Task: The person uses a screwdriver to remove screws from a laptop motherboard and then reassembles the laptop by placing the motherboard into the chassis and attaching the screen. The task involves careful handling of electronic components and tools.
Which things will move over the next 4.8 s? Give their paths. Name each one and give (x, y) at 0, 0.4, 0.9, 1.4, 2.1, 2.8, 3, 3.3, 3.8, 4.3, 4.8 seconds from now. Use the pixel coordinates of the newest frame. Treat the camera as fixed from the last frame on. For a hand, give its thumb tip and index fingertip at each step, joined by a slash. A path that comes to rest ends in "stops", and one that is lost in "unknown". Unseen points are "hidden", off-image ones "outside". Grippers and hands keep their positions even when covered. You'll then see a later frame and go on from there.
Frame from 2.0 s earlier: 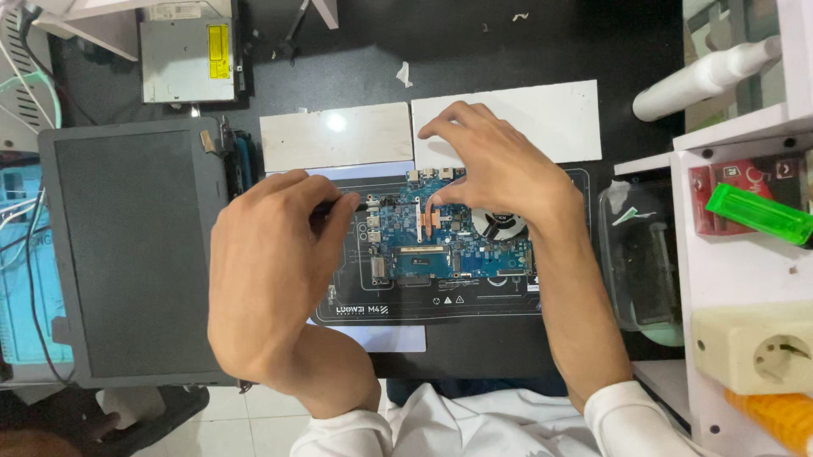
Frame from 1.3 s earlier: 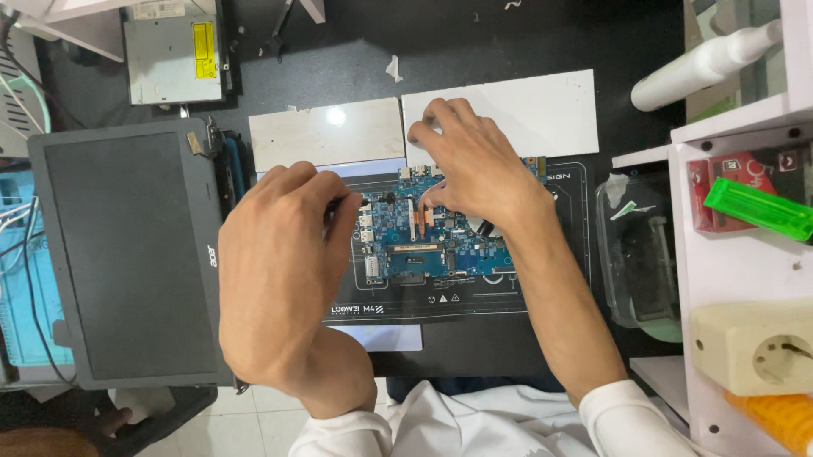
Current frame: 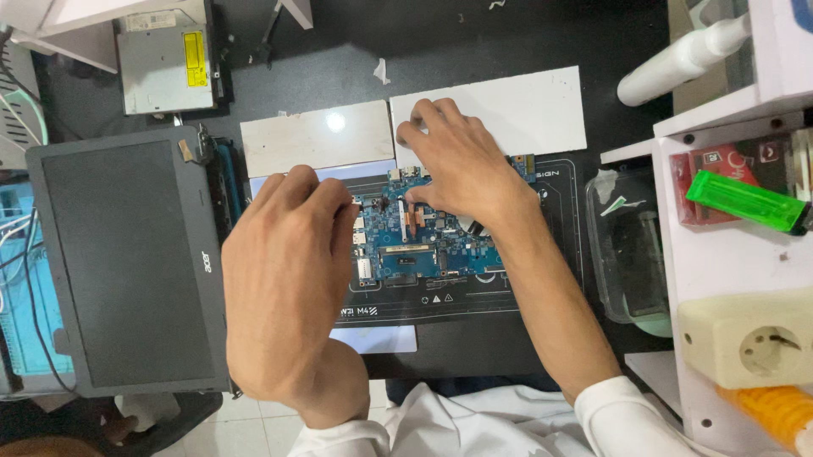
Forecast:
black-handled screwdriver with screws clinging to its shaft: (361, 202) (353, 193) (341, 182) (339, 198) (406, 219) hidden hidden hidden (320, 189) (301, 175) (314, 158)
left hand: (346, 208)/(337, 205) (348, 236)/(363, 203) (318, 183)/(306, 179) (315, 206)/(304, 198) (371, 239)/(378, 227) (411, 252)/(417, 226) (407, 254)/(401, 237) (404, 242)/(405, 229) (281, 203)/(264, 191) (263, 182)/(251, 180) (268, 163)/(258, 162)
right hand: (414, 204)/(407, 135) (419, 200)/(406, 132) (425, 180)/(410, 160) (431, 197)/(423, 177) (439, 184)/(442, 160) (446, 179)/(442, 159) (443, 181)/(440, 159) (458, 172)/(438, 157) (430, 200)/(407, 160) (411, 125)/(394, 107) (368, 170)/(341, 128)

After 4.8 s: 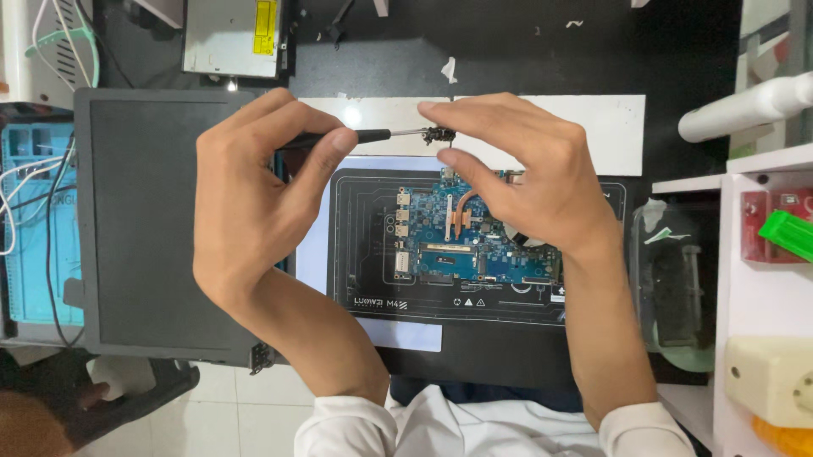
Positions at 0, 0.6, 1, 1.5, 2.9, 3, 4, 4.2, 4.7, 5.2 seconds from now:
black-handled screwdriver with screws clinging to its shaft: (394, 133) (417, 141) (430, 138) (439, 144) (441, 147) (441, 147) (437, 146) (439, 144) (444, 142) (446, 141)
left hand: (351, 129)/(338, 127) (365, 146)/(348, 130) (379, 149)/(365, 122) (389, 155)/(378, 130) (393, 161)/(383, 125) (391, 158)/(382, 121) (381, 152)/(378, 124) (383, 152)/(386, 123) (399, 151)/(390, 121) (399, 150)/(388, 123)
right hand: (440, 155)/(430, 108) (504, 139)/(512, 124) (503, 137)/(518, 122) (498, 152)/(528, 129) (498, 160)/(523, 127) (502, 161)/(523, 130) (495, 177)/(526, 132) (491, 162)/(513, 132) (501, 161)/(518, 135) (503, 162)/(522, 138)

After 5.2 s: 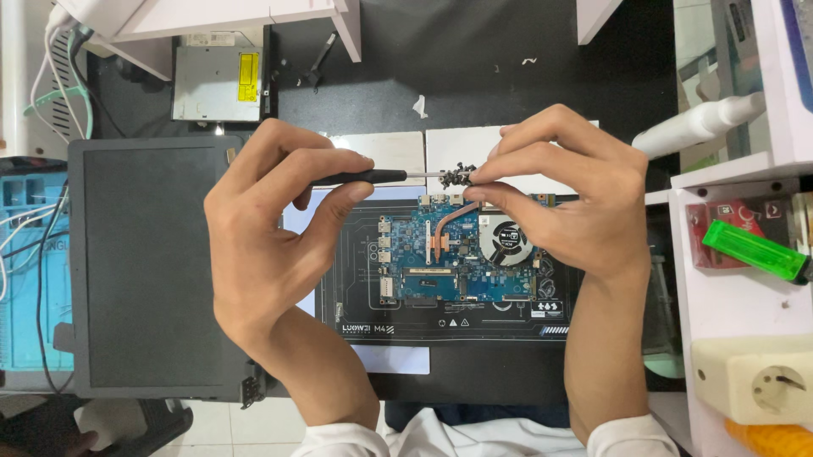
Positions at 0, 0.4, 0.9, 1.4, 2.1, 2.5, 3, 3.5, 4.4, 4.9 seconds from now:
black-handled screwdriver with screws clinging to its shaft: (414, 175) (377, 175) (371, 180) (373, 177) (406, 242) (441, 235) (451, 232) hidden hidden hidden
left hand: (372, 185)/(360, 162) (333, 182)/(323, 162) (328, 190)/(317, 167) (333, 190)/(320, 165) (398, 246)/(378, 250) (432, 232)/(405, 247) (447, 237)/(437, 233) (437, 259)/(431, 241) (471, 264)/(467, 258) (466, 268)/(463, 261)
right hand: (467, 190)/(480, 170) (498, 157)/(497, 144) (489, 170)/(498, 152) (492, 164)/(497, 147) (508, 166)/(517, 111) (518, 158)/(532, 108) (520, 156)/(537, 107) (515, 157)/(533, 109) (515, 158)/(531, 115) (515, 151)/(530, 120)

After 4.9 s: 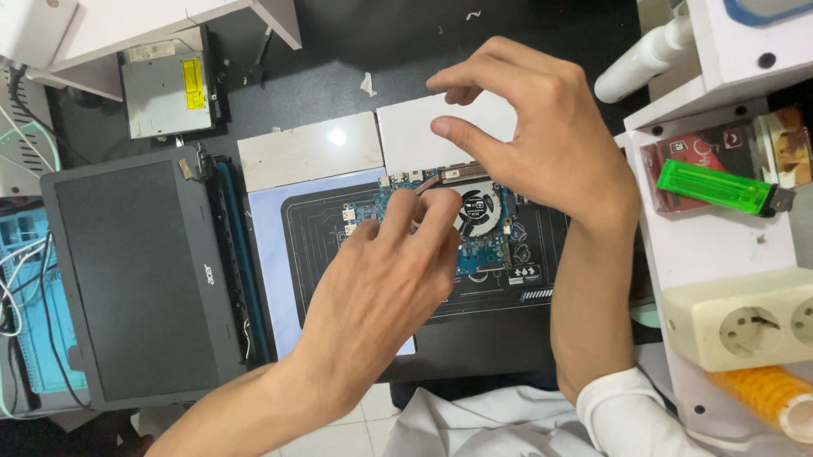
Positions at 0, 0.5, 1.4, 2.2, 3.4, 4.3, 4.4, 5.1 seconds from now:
left hand: (410, 255)/(404, 248) (401, 249)/(401, 236) (391, 247)/(379, 243) (296, 177)/(279, 174) (307, 183)/(293, 176) (308, 187)/(295, 177) (307, 187)/(295, 180) (297, 186)/(294, 182)
right hand: (436, 125)/(442, 89) (437, 127)/(443, 91) (433, 127)/(439, 90) (442, 125)/(434, 90) (440, 159)/(439, 112) (417, 168)/(419, 130) (419, 166)/(421, 129) (434, 161)/(425, 122)

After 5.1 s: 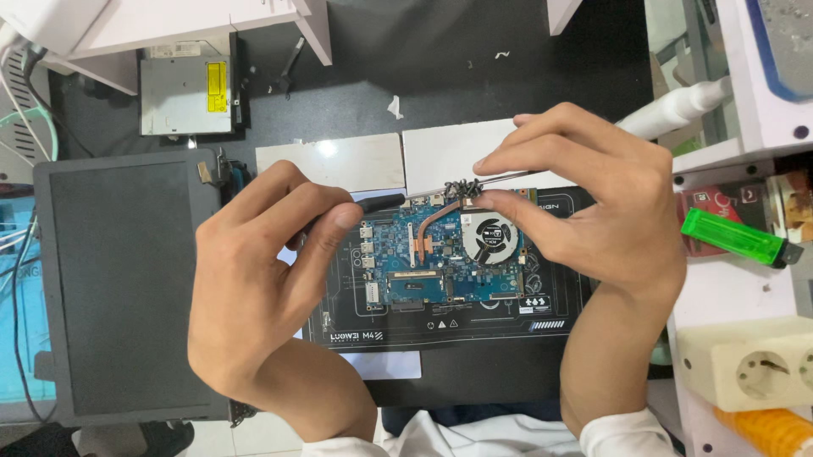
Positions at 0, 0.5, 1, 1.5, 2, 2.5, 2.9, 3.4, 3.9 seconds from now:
right hand: (487, 194)/(490, 158) (482, 201)/(484, 174) (477, 207)/(487, 178) (477, 196)/(483, 168) (483, 195)/(484, 176) (471, 202)/(482, 170) (470, 196)/(487, 175) (468, 192)/(482, 174) (518, 152)/(525, 137)

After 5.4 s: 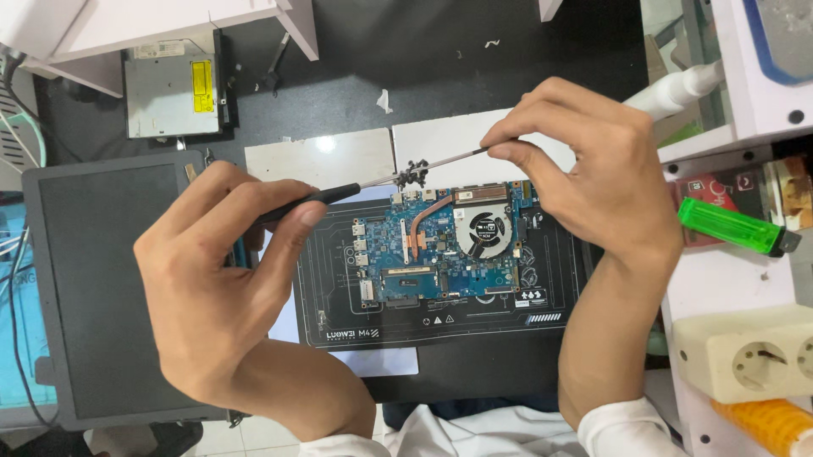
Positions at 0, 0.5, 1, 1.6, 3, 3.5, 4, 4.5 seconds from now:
black-handled screwdriver with screws clinging to its shaft: (366, 185) (332, 252) (347, 228) (361, 232) hidden (380, 207) (389, 169) (386, 176)
left hand: (323, 203)/(302, 187) (315, 255)/(300, 251) (340, 225)/(325, 226) (379, 230)/(341, 236) (384, 254)/(379, 234) (359, 214)/(351, 208) (336, 180)/(326, 156) (330, 181)/(322, 170)
right hand: (500, 144)/(499, 136) (462, 170)/(442, 136) (474, 164)/(462, 131) (468, 170)/(466, 128) (466, 171)/(471, 121) (473, 167)/(469, 122) (493, 164)/(487, 143) (480, 172)/(479, 146)

